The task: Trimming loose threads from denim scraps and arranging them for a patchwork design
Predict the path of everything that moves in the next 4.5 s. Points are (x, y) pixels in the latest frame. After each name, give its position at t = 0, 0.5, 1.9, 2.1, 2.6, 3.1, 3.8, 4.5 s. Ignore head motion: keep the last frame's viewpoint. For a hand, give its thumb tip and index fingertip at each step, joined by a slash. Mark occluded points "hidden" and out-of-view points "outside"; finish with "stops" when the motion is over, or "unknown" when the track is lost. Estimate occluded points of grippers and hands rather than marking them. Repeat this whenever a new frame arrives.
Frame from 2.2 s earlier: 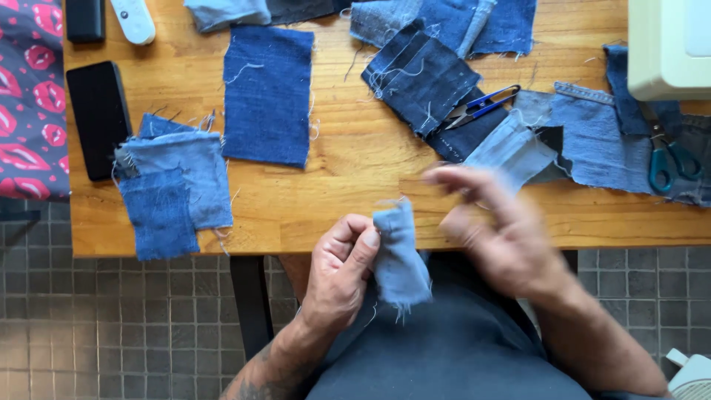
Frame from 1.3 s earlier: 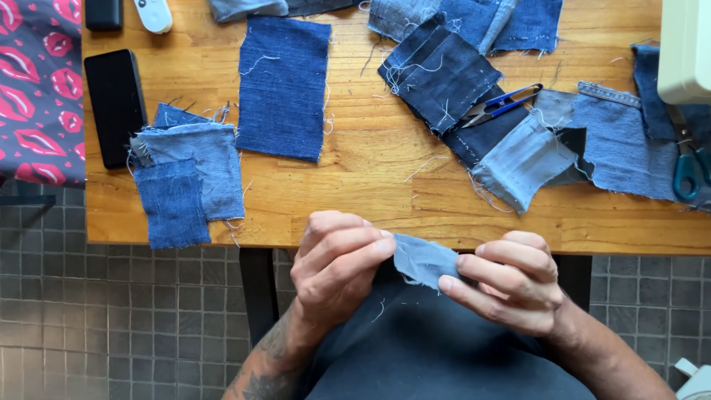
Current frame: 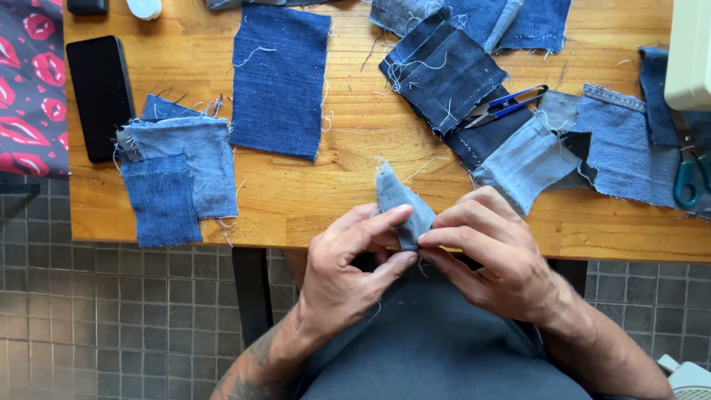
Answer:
small gray-blue denim scrap: (404, 209) (410, 210) (398, 212) (410, 242) (392, 201) (374, 196) (380, 216) (414, 227)
teal-handled scissors: (689, 158) (689, 158) (689, 158) (689, 158) (689, 158) (682, 158) (694, 182) (503, 296)
left hand: (412, 254)/(406, 210) (416, 259)/(410, 204) (384, 249)/(367, 217) (401, 247)/(390, 204) (370, 198)/(383, 147) (390, 205)/(326, 152) (369, 187)/(362, 163) (440, 240)/(398, 206)
right hand: (423, 252)/(424, 241) (447, 239)/(460, 241) (489, 200)/(491, 151) (435, 237)/(425, 178) (573, 126)/(580, 111) (708, 184)/(695, 150) (694, 210)/(710, 175) (531, 343)/(482, 288)

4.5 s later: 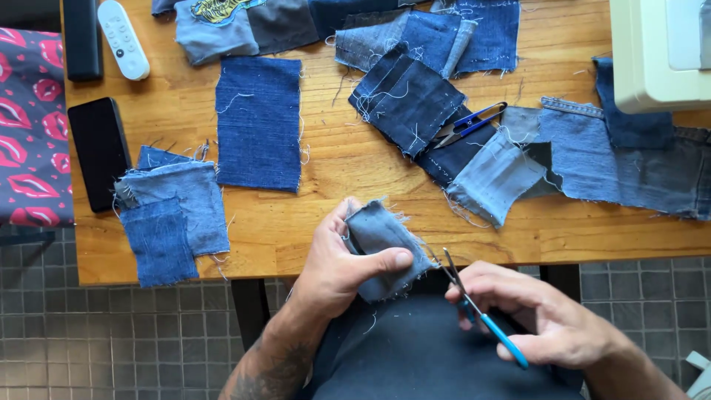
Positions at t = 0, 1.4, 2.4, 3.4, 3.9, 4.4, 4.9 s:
small gray-blue denim scrap: (387, 248) (388, 248) (395, 253) (402, 251) (401, 251) (402, 252) (393, 236)
teal-handled scissors: (474, 308) (439, 282) (439, 278) (437, 271) (433, 268) (434, 267) (484, 226)
left hand: (411, 258)/(371, 229) (405, 240)/(357, 240) (409, 241)/(400, 229) (409, 224)/(404, 231) (409, 226)/(401, 233) (414, 224)/(411, 227) (387, 203)/(394, 201)
right hand: (503, 352)/(457, 301) (455, 312)/(433, 278) (453, 313)/(431, 275) (449, 309)/(422, 268) (440, 303)/(417, 266) (445, 306)/(418, 262) (489, 240)/(475, 207)

